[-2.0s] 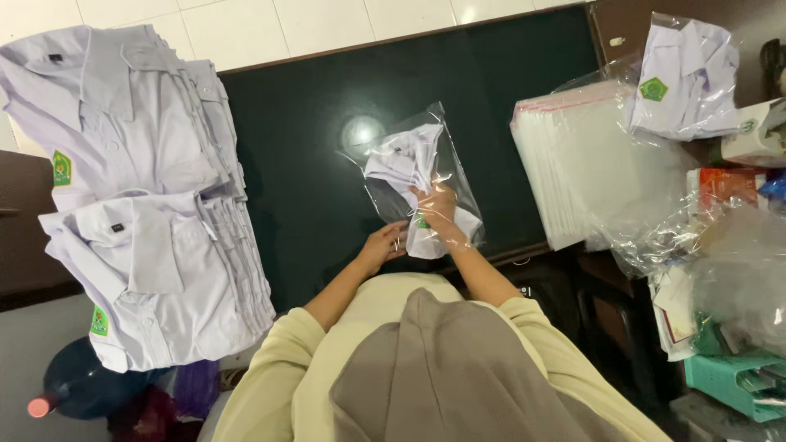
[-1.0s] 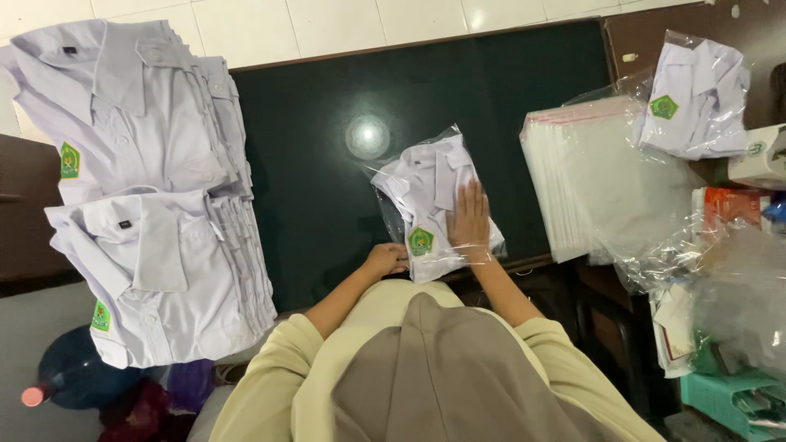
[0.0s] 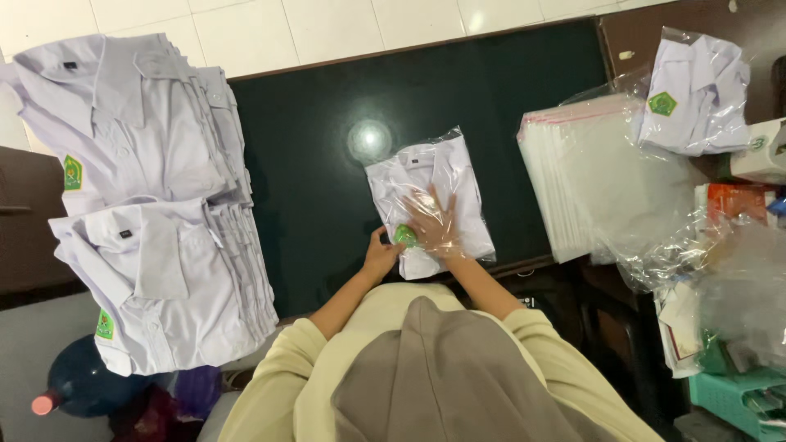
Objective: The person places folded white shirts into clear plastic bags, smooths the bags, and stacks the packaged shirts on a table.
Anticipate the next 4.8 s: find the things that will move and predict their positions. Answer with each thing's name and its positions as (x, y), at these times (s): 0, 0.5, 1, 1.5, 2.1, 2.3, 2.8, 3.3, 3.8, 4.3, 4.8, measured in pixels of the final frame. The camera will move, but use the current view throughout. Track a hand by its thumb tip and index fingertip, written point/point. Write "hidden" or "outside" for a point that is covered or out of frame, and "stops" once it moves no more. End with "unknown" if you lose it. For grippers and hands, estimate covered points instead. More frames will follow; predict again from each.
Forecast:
folded white shirt with green badge: (429, 205) (435, 207) (434, 206) (434, 184) (435, 184) (439, 172) (449, 162) (439, 166) (413, 177) (408, 174) (414, 240)
clear plastic bag: (429, 201) (436, 204) (434, 203) (434, 184) (435, 184) (439, 172) (449, 162) (439, 166) (413, 179) (408, 177) (414, 232)
left hand: (405, 250)/(386, 235) (399, 247)/(399, 247) (414, 260)/(408, 254) (401, 243)/(388, 239) (393, 237)/(391, 241) (392, 249)/(386, 247) (411, 206)/(394, 197) (447, 224)/(433, 223) (401, 234)/(369, 224) (406, 242)/(388, 243) (365, 241)/(361, 242)
right hand: (404, 226)/(400, 199) (432, 253)/(456, 219) (431, 275)/(423, 236) (425, 257)/(419, 229) (426, 247)/(423, 218) (433, 229)/(431, 198) (416, 231)/(427, 199) (423, 232)/(443, 211) (423, 243)/(433, 232) (457, 215)/(475, 212) (489, 225)/(507, 213)

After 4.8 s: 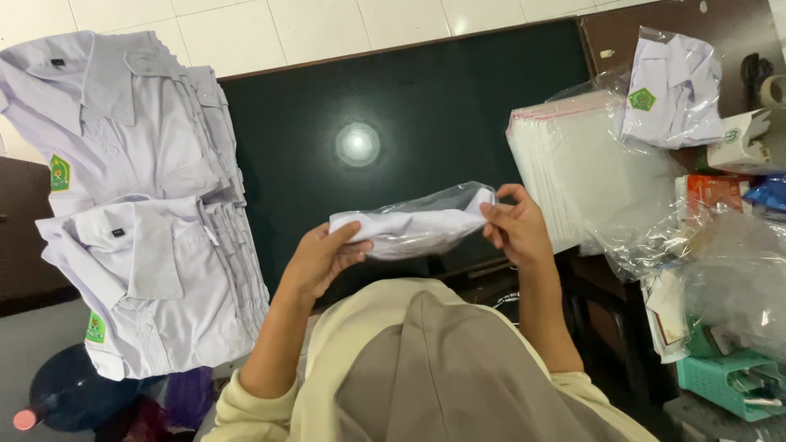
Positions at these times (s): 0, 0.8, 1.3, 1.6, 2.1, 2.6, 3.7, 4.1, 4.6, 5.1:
folded white shirt with green badge: (411, 228) (379, 155) (379, 155) (376, 154) (382, 174) (382, 174) (396, 180) stops
clear plastic bag: (411, 221) (379, 159) (379, 158) (376, 158) (382, 177) (382, 178) (396, 180) stops
left hand: (363, 230)/(359, 232) (352, 252)/(340, 241) (355, 253)/(358, 238) (352, 256)/(356, 241) (356, 281)/(359, 262) (358, 263)/(356, 264) (357, 241)/(355, 236) (398, 260)/(391, 246) (393, 243)/(388, 241) (388, 250)/(386, 243)
right hand: (484, 213)/(501, 201) (433, 211)/(447, 209) (444, 215)/(443, 215) (435, 217)/(442, 194) (453, 235)/(439, 218) (444, 235)/(444, 235) (451, 232)/(450, 227) (447, 237)/(447, 232) (447, 234)/(449, 224) (414, 256)/(413, 226)

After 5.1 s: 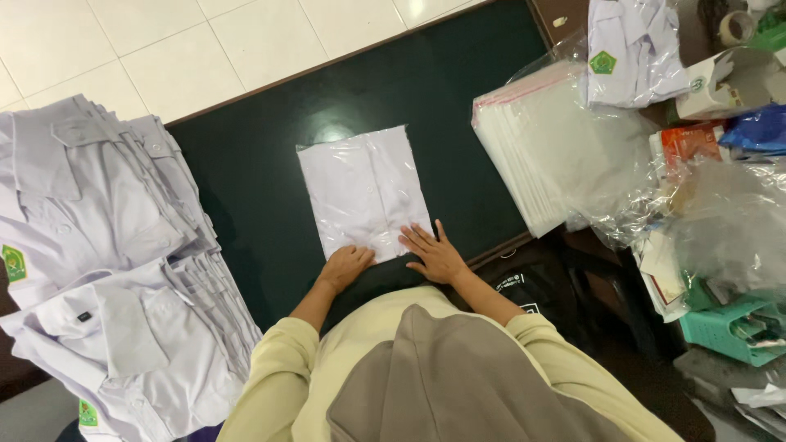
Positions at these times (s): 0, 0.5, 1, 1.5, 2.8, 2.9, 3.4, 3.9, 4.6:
folded white shirt with green badge: (365, 196) (364, 196) (364, 199) (367, 198) (710, 9) (690, 23) (680, 37) stops
clear plastic bag: (365, 196) (364, 196) (364, 199) (367, 198) (710, 9) (690, 23) (680, 37) stops
clear plastic bag: hidden hidden hidden hidden outside outside outside outside (592, 98)
left hand: (377, 267)/(373, 261) (352, 275)/(346, 270) (350, 275)/(349, 271) (343, 263)/(353, 256) (345, 247)/(352, 262) (347, 245)/(356, 259) (360, 235)/(361, 246) (358, 230)/(356, 245) (367, 233)/(369, 239)
right hand: (403, 272)/(396, 242) (405, 272)/(397, 242) (404, 273)/(395, 243) (403, 283)/(398, 241) (709, 54)/(691, 53) (676, 70)/(647, 76) (743, 149)/outside (747, 208)/outside (612, 166)/(585, 141)

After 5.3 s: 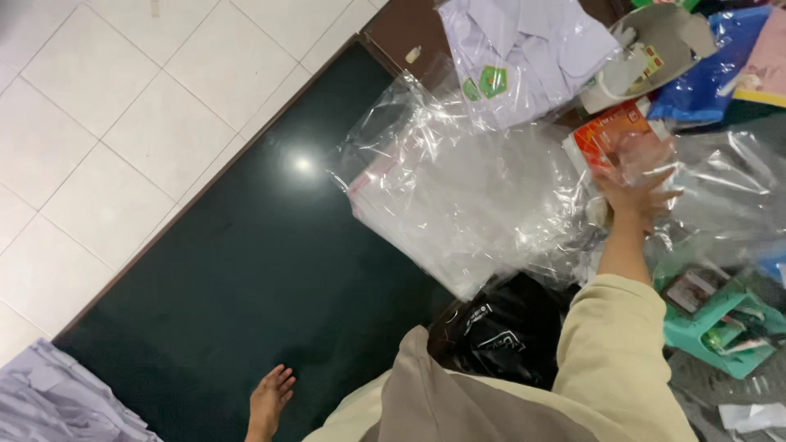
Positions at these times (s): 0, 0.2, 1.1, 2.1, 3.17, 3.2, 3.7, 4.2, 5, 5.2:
folded white shirt with green badge: outside outside outside outside outside outside outside (256, 398) (284, 353) (287, 359)
clear plastic bag: (712, 190) (694, 193) (719, 188) (419, 196) (438, 210) stops
left hand: (274, 375)/(283, 374) (267, 379)/(279, 377) (265, 388)/(275, 386) outside outside outside outside outside (274, 400)/(271, 403) (275, 412)/(276, 402)
right hand: (593, 182)/(672, 173) (617, 173)/(636, 179) (705, 195)/(707, 197) (455, 260)/(456, 214) (349, 354)/(360, 344) (343, 360)/(353, 348) outside (272, 362)/(288, 344) (321, 339)/(330, 324) (331, 337)/(337, 329)

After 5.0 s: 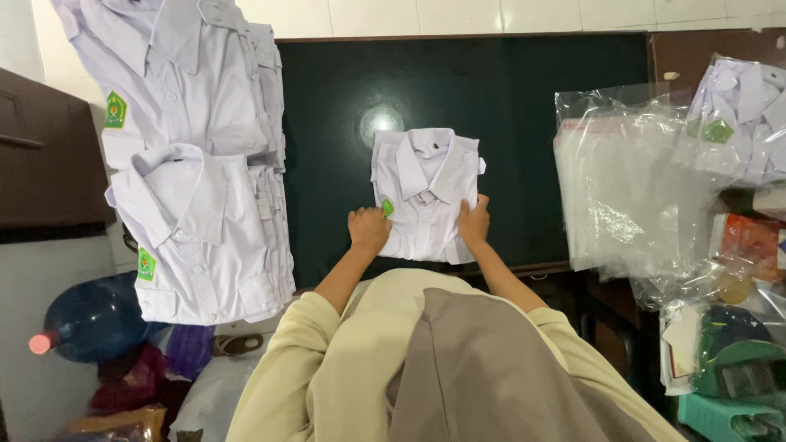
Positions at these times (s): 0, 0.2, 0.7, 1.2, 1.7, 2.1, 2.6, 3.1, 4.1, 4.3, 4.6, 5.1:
folded white shirt with green badge: (426, 196) (421, 204) (426, 211) (426, 211) (426, 211) (426, 211) (426, 211) (426, 211) (482, 205) (484, 206) (483, 207) (468, 208)
clear plastic bag: (626, 178) (626, 178) (626, 178) (633, 171) (518, 150) (380, 170) (385, 181) (382, 185) (353, 193) (347, 194) stops
left hand: (388, 226)/(380, 226) (380, 235)/(375, 233) (340, 259)/(338, 270) (333, 258)/(337, 258) (395, 225)/(392, 215) (377, 232)/(379, 227) (378, 225)/(347, 215) (417, 238)/(424, 222) (376, 266)/(371, 241) (431, 241)/(429, 218) (462, 219)/(442, 221) (461, 221)/(449, 224)
right hand: (465, 207)/(476, 203) (471, 212)/(476, 211) (604, 202)/(636, 195) (642, 199)/(646, 199) (478, 196)/(480, 199) (429, 232)/(436, 208) (455, 196)/(456, 205) (452, 184)/(453, 200) (498, 199)/(513, 189) (498, 195)/(526, 180) (496, 207)/(525, 190) (473, 219)/(491, 200)

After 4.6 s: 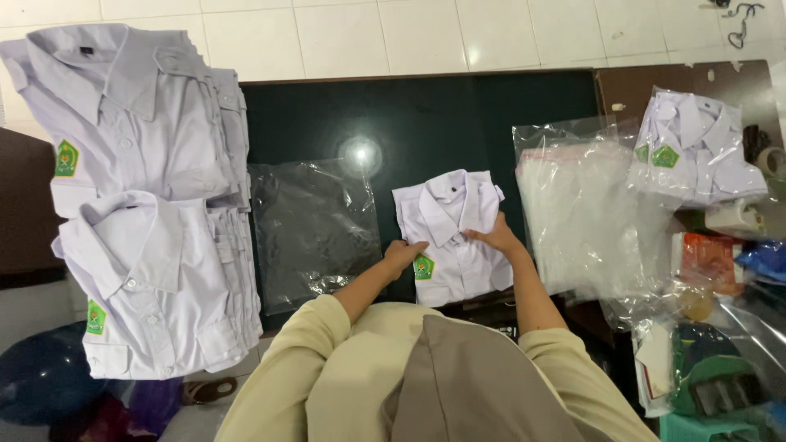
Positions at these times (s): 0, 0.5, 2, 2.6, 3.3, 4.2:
folded white shirt with green badge: (453, 237) (439, 238) (429, 283) (465, 278) (443, 252) (451, 249)
clear plastic bag: (316, 230) (316, 230) (335, 211) (347, 208) (370, 202) (354, 218)
left hand: (433, 250)/(415, 253) (433, 252)/(422, 255) (338, 273)/(327, 262) (369, 250)/(370, 236) (414, 255)/(419, 224) (416, 242)/(410, 209)
right hand: (464, 238)/(493, 219) (444, 249)/(460, 230) (454, 322)/(449, 313) (461, 303)/(460, 295) (432, 272)/(439, 250) (447, 268)/(438, 251)

